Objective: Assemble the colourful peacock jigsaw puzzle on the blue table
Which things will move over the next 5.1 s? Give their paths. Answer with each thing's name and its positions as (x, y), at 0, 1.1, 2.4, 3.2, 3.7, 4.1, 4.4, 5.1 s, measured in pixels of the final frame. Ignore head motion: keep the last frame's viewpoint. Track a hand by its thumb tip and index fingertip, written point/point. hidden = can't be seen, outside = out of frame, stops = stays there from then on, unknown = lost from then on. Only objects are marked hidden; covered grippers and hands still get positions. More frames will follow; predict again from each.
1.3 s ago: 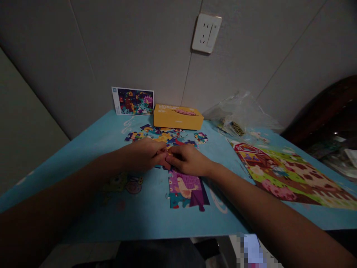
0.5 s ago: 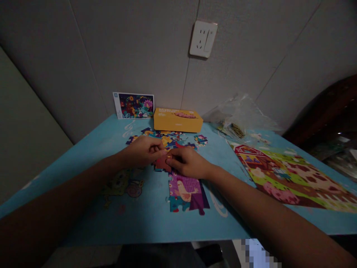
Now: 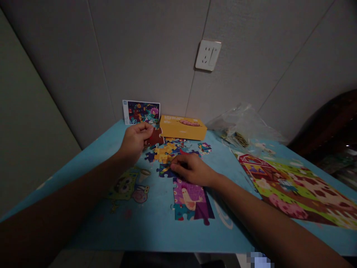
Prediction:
red-brown puzzle piece: (155, 138) (164, 175) (164, 171) (164, 142) (160, 139) (156, 144) (156, 146) (158, 148)
left hand: (155, 130)/(153, 134) (168, 166)/(165, 170) (170, 167)/(169, 170) (161, 141)/(163, 141) (156, 140)/(157, 136) (159, 146)/(160, 148) (158, 150)/(160, 149) (159, 151)/(160, 149)
right hand: (172, 167)/(174, 172) (172, 163)/(175, 170) (172, 171)/(174, 175) (179, 153)/(182, 156) (179, 154)/(181, 157) (179, 155)/(181, 158) (179, 156)/(181, 159) (182, 158)/(182, 162)

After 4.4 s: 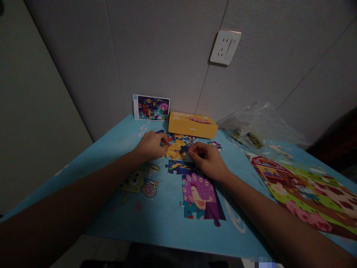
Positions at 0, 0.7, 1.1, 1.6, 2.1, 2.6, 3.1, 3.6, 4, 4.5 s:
red-brown puzzle piece: (165, 141) (167, 144) (167, 143) (167, 143) (167, 143) (172, 146) (171, 147) (173, 144) hidden hidden
left hand: (167, 145)/(169, 144) (167, 147)/(168, 145) (168, 148)/(170, 144) (168, 148)/(170, 145) (168, 148)/(170, 144) (170, 151)/(170, 149) (170, 152)/(172, 149) (173, 150)/(174, 148) (177, 169)/(180, 161) (178, 174)/(183, 162)
right hand: (189, 153)/(191, 156) (192, 155)/(191, 159) (191, 155)/(191, 159) (192, 155)/(191, 159) (190, 157)/(189, 160) (188, 155)/(190, 158) (187, 162)/(185, 159) (182, 171)/(183, 159) (182, 169)/(186, 163) (181, 173)/(185, 162)

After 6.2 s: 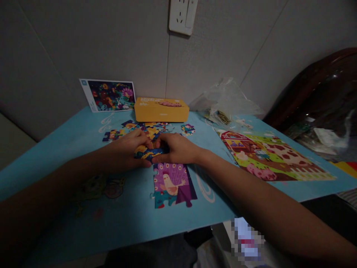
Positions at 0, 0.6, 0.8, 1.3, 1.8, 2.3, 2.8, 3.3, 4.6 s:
blue puzzle piece with yellow squiggle: (147, 154) (154, 155) (154, 158) (151, 160) (148, 159) (156, 156) (155, 158) (155, 159) (148, 158)
left hand: (150, 164)/(151, 150) (151, 160)/(148, 152) (152, 156)/(148, 153) (151, 155)/(148, 155) (148, 166)/(149, 159) (152, 162)/(147, 155) (151, 154)/(148, 154) (152, 157)/(144, 159) (148, 141)/(146, 141)
right hand: (154, 161)/(158, 149) (158, 146)/(156, 145) (157, 149)/(154, 149) (156, 154)/(152, 153) (156, 152)/(153, 152) (156, 143)/(152, 145) (156, 144)/(152, 145) (155, 147)/(151, 148) (153, 142)/(153, 148)

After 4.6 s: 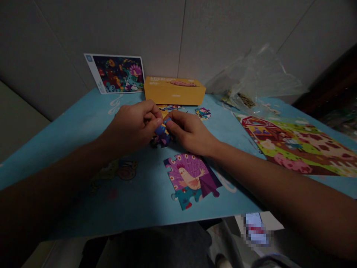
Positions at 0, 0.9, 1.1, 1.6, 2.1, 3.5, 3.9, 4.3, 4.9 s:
dark blue puzzle piece with yellow back: (164, 125) (165, 116) (157, 125) (155, 133) (151, 131) (143, 136) stops
left hand: (160, 122)/(158, 122) (159, 118)/(159, 116) (159, 119)/(160, 121) (159, 121)/(162, 120) (146, 127)/(147, 132) stops
right hand: (166, 123)/(166, 130) (171, 110)/(174, 129) (160, 125)/(161, 122) (161, 126)/(170, 137) (162, 137)/(167, 142) (176, 130)/(175, 129) (176, 129)/(179, 129) (174, 130)/(181, 132) (177, 130)/(181, 132)

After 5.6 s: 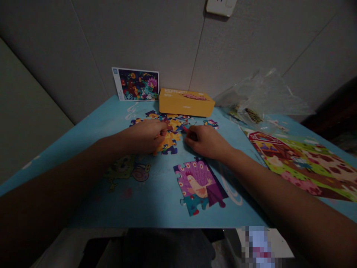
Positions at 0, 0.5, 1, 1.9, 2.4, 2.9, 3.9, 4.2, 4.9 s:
blue puzzle piece with yellow squiggle: (169, 149) (169, 149) (169, 149) (170, 145) (176, 126) (177, 125) (186, 124) (185, 123) (189, 117)
dark blue puzzle piece with yellow back: (158, 147) (160, 145) (165, 142) (152, 145) stops
left hand: (163, 136)/(161, 138) (164, 135)/(162, 138) (163, 135)/(161, 138) (163, 134)/(161, 136) (169, 132)/(177, 116) (172, 128)/(166, 133) (166, 134)/(165, 122) (166, 133)/(166, 124) (190, 202)/(218, 188)

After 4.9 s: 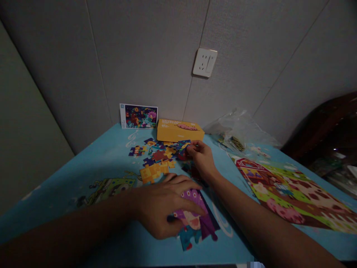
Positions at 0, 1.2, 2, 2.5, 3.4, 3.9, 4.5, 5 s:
blue puzzle piece with yellow squiggle: (183, 147) (170, 170) (177, 168) (176, 171) (174, 171) (173, 174) stops
assembled purple peacock puzzle section: (194, 218) (179, 204) (179, 204) (178, 208) (177, 211) stops
left hand: (183, 234)/(208, 218) (161, 149)/(163, 153) (169, 177)/(168, 180) (167, 184)/(166, 186) (167, 170)/(161, 154) (163, 165)/(165, 157) (161, 162)/(157, 157) (160, 161)/(154, 158)
right hand: (186, 148)/(189, 145) (172, 171)/(167, 166) (183, 166)/(179, 166) (182, 169)/(179, 171) (177, 165)/(175, 168) (174, 168)/(172, 170) stops

